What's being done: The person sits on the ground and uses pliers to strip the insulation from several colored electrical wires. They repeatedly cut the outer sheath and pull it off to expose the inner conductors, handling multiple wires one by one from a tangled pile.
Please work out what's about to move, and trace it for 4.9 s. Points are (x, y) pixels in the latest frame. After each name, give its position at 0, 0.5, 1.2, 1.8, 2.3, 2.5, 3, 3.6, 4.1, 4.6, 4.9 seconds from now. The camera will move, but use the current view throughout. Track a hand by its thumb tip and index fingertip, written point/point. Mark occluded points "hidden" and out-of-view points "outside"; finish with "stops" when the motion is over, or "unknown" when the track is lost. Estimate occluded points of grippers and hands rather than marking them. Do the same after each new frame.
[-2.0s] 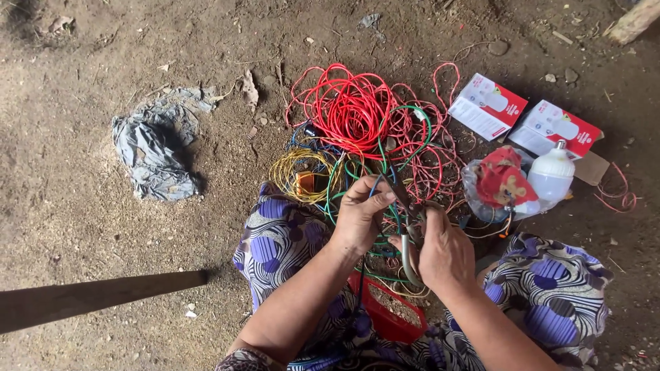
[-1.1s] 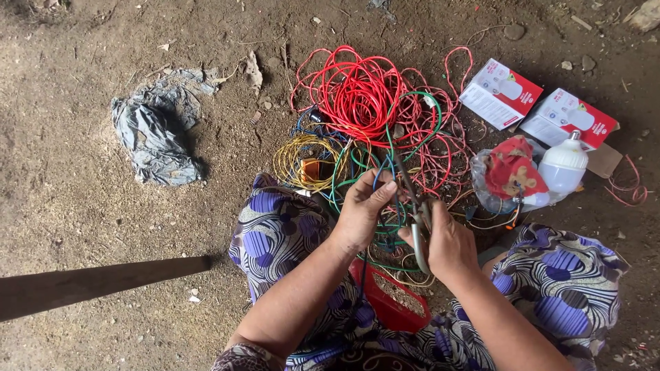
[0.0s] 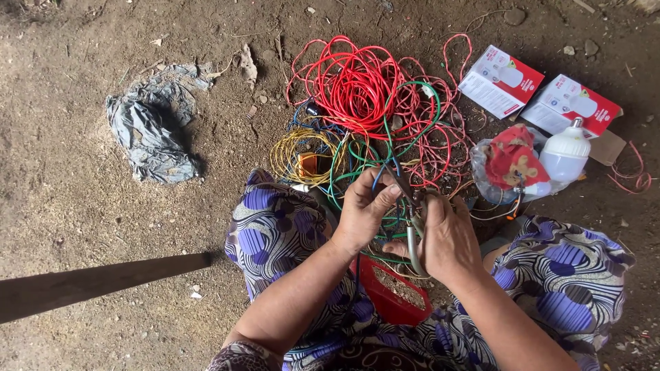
metal scissors with grey handles: (415, 211) (414, 211) (412, 217) (416, 216) (427, 223) (428, 212) (433, 208) (438, 216) (434, 220) (429, 205) (430, 210)
blue wire: (376, 179) (376, 177) (375, 173) (381, 173) (372, 181) (378, 173) (389, 180) (385, 179) (375, 174) (395, 191) (385, 179)
left hand: (401, 188)/(394, 188) (396, 186)/(394, 186) (391, 176)/(382, 171) (403, 195)/(393, 184) (380, 197)/(385, 190) (389, 191)/(391, 183) (393, 189)/(399, 184) (399, 190)/(395, 186) (389, 182)/(386, 186) (406, 190)/(404, 197) (392, 183)/(397, 182)
right hand: (391, 233)/(418, 201) (407, 222)/(424, 204) (406, 228)/(405, 235) (407, 222)/(409, 230) (423, 237)/(424, 238) (424, 238)/(423, 231) (438, 237)/(418, 216) (432, 230)/(431, 216) (428, 232)/(427, 230) (439, 215)/(416, 230) (425, 226)/(420, 220)

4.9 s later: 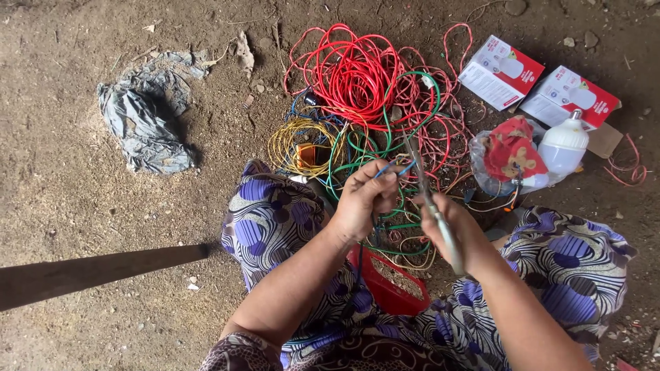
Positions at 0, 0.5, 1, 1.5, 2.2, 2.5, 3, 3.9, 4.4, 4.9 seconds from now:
metal scissors with grey handles: (429, 202) (427, 204) (414, 201) (413, 198) stops
blue wire: (384, 171) (374, 166) (369, 165) (372, 168) (374, 172) stops
left hand: (391, 175)/(397, 173) (384, 173)/(393, 168) (379, 164)/(385, 158) (392, 174)/(385, 171) (399, 180)/(391, 178) (397, 180)/(386, 178) stops
right hand: (424, 218)/(419, 212) (431, 246)/(410, 200) (392, 225)/(419, 196) (392, 225)/(428, 187) (389, 223)/(431, 184) (389, 225)/(430, 185) (402, 216)/(431, 189) (400, 216)/(428, 188) (390, 228)/(431, 191) (391, 222)/(428, 193)

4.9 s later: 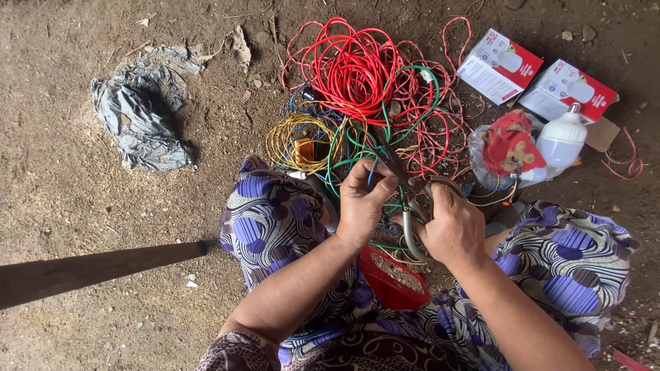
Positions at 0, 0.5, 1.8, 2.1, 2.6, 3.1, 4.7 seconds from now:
metal scissors with grey handles: (411, 192) (415, 196) (416, 194) (427, 197) (417, 185) (411, 188) (497, 290)
blue wire: (372, 172) (373, 169) (375, 169) (369, 166) (373, 167) (367, 167) (352, 208)
left hand: (396, 177)/(385, 176) (387, 176)/(387, 174) (385, 166)/(390, 165) (377, 163)/(383, 159) (380, 163)/(384, 162) (377, 165)/(377, 169) (369, 233)/(366, 228)
right hand: (392, 220)/(430, 190) (400, 224)/(430, 200) (414, 211)/(422, 184) (413, 217)/(417, 193) (409, 211)/(440, 174) (405, 204)/(429, 184) (538, 316)/(470, 326)

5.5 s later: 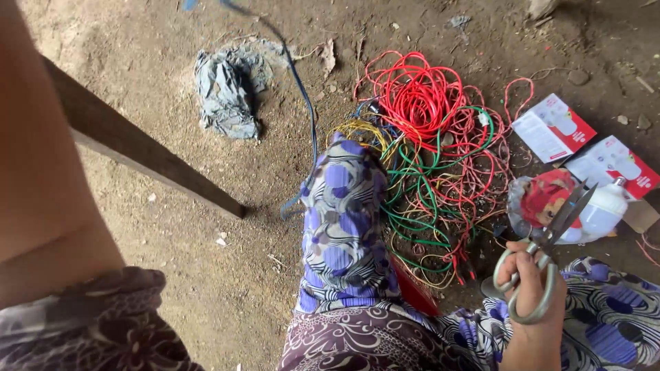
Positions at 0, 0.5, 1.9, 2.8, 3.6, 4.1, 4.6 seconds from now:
metal scissors with grey handles: (540, 245) (508, 208) (445, 253) stops
coil of bright red cable: (421, 99) (421, 99) (438, 90) (444, 69) hidden hidden outside
right hand: (521, 257)/(509, 246) (493, 213)/(495, 213) (446, 138)/(445, 125) (456, 96)/(456, 91) unknown

